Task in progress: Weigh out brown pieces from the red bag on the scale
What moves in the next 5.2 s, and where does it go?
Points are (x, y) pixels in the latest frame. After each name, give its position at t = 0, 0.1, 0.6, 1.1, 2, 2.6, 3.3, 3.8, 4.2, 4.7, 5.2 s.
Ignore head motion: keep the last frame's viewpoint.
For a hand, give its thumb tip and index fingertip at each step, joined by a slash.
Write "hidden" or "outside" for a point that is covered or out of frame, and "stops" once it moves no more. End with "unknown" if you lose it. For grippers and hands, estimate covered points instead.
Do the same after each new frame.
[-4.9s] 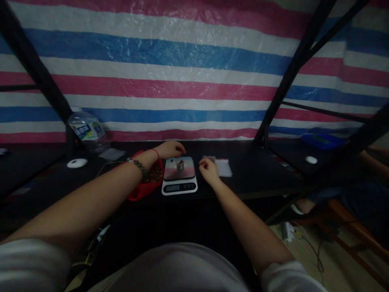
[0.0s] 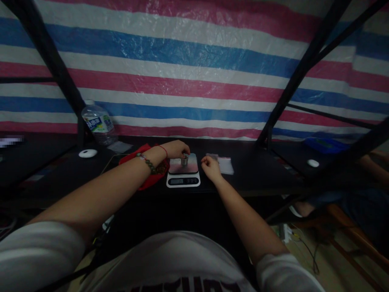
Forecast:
left hand: (186, 157)/(189, 156) (185, 157)/(190, 156) (178, 151)/(183, 153) (162, 173)/(166, 171) (153, 165)/(159, 165) (185, 157)/(187, 156) (185, 155)/(189, 156) (168, 157)/(171, 158) unknown

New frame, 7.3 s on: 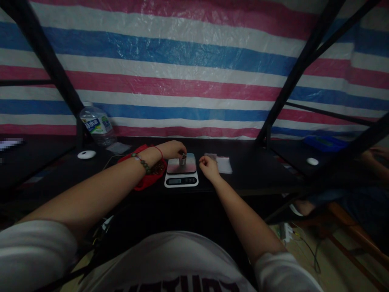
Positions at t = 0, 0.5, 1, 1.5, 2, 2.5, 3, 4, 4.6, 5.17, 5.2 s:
left hand: (182, 157)/(186, 157) (181, 156)/(186, 157) (182, 157)/(186, 159) (183, 157)/(188, 156) (181, 153)/(187, 153) (179, 155)/(183, 152) (181, 156)/(183, 153) (182, 157)/(183, 154) (183, 157)/(182, 155) (177, 150)/(177, 150) (175, 149)/(176, 149)
right hand: (202, 164)/(199, 163) (202, 164)/(199, 163) (202, 164)/(199, 163) (202, 164)/(199, 162) (203, 162)/(199, 160) (189, 156)/(189, 155) (189, 155)/(188, 155) (186, 162)/(186, 155) (182, 161)/(186, 157) (198, 155)/(202, 153) (201, 155)/(205, 155)

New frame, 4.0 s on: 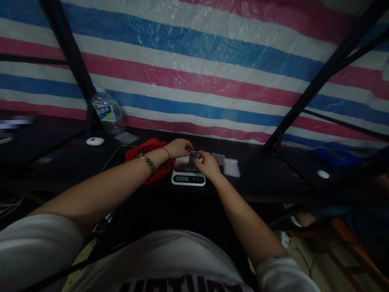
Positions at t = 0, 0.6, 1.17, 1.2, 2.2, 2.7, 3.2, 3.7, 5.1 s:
small clear zip bag: hidden hidden hidden hidden (231, 168) (238, 167) (185, 171) (182, 163) (163, 164)
left hand: (191, 154)/(192, 151) (192, 155)/(191, 152) (187, 147)/(186, 147) (185, 146)/(185, 145) (158, 166)/(159, 157) (155, 161)/(158, 158) (179, 177)/(183, 164) (178, 171)/(177, 174) (170, 177)/(170, 149)
right hand: (195, 160)/(195, 154) (190, 159)/(194, 155) (208, 154)/(211, 153) (210, 155)/(214, 155) (233, 167)/(233, 168) (242, 167)/(241, 169) (194, 166)/(194, 170) (188, 169)/(187, 163) (173, 163)/(163, 164)

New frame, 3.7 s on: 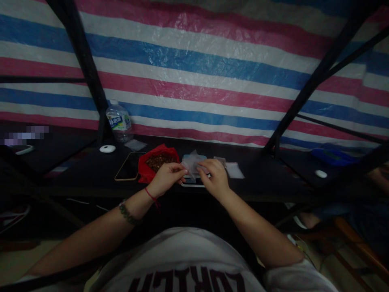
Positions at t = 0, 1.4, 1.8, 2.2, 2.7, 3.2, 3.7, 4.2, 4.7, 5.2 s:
small clear zip bag: (192, 165) (176, 167) (159, 155) (149, 148) (150, 151) (147, 148) (152, 159) stops
left hand: (189, 172)/(188, 175) (183, 177)/(182, 152) (165, 163)/(166, 144) (153, 153)/(151, 141) (158, 154)/(153, 146) (155, 151)/(150, 143) (160, 162)/(156, 155) stops
right hand: (199, 170)/(197, 165) (184, 166)/(175, 167) (163, 158)/(159, 153) (164, 164)/(158, 163) (163, 169)/(159, 168) (165, 167)/(163, 168) (191, 153)/(188, 154) (198, 160)/(195, 161) stops

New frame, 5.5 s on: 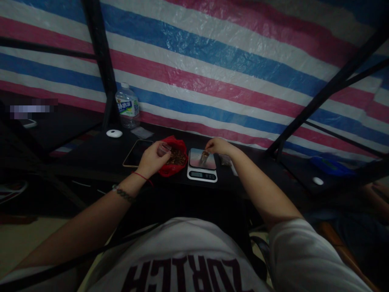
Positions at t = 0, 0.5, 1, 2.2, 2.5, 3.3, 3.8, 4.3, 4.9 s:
small clear cup: (204, 158) (204, 158) (204, 158) (204, 158) (206, 157) (193, 149) (188, 145) (206, 140) (204, 156)
small clear zip bag: (163, 149) (170, 151) (174, 155) (174, 150) (177, 153) (179, 154) (180, 151) (167, 140) (159, 138)
portion of brown pieces: (205, 155) (205, 155) (205, 155) (205, 155) (206, 154) (189, 149) (180, 152) (166, 143) (158, 140)
left hand: (170, 153)/(167, 146) (178, 158)/(172, 144) (180, 159)/(178, 149) (182, 155)/(178, 150) (184, 158)/(180, 152) (187, 160)/(185, 149) (188, 158)/(184, 147) (178, 145)/(173, 134) (167, 140)/(162, 135)
right hand: (207, 151)/(206, 152) (189, 152)/(181, 154) (178, 155)/(177, 162) (211, 149)/(212, 142) (203, 160)/(206, 149) (188, 157)/(189, 148) (187, 153)/(183, 135) (202, 146)/(203, 133) (198, 145)/(196, 140)

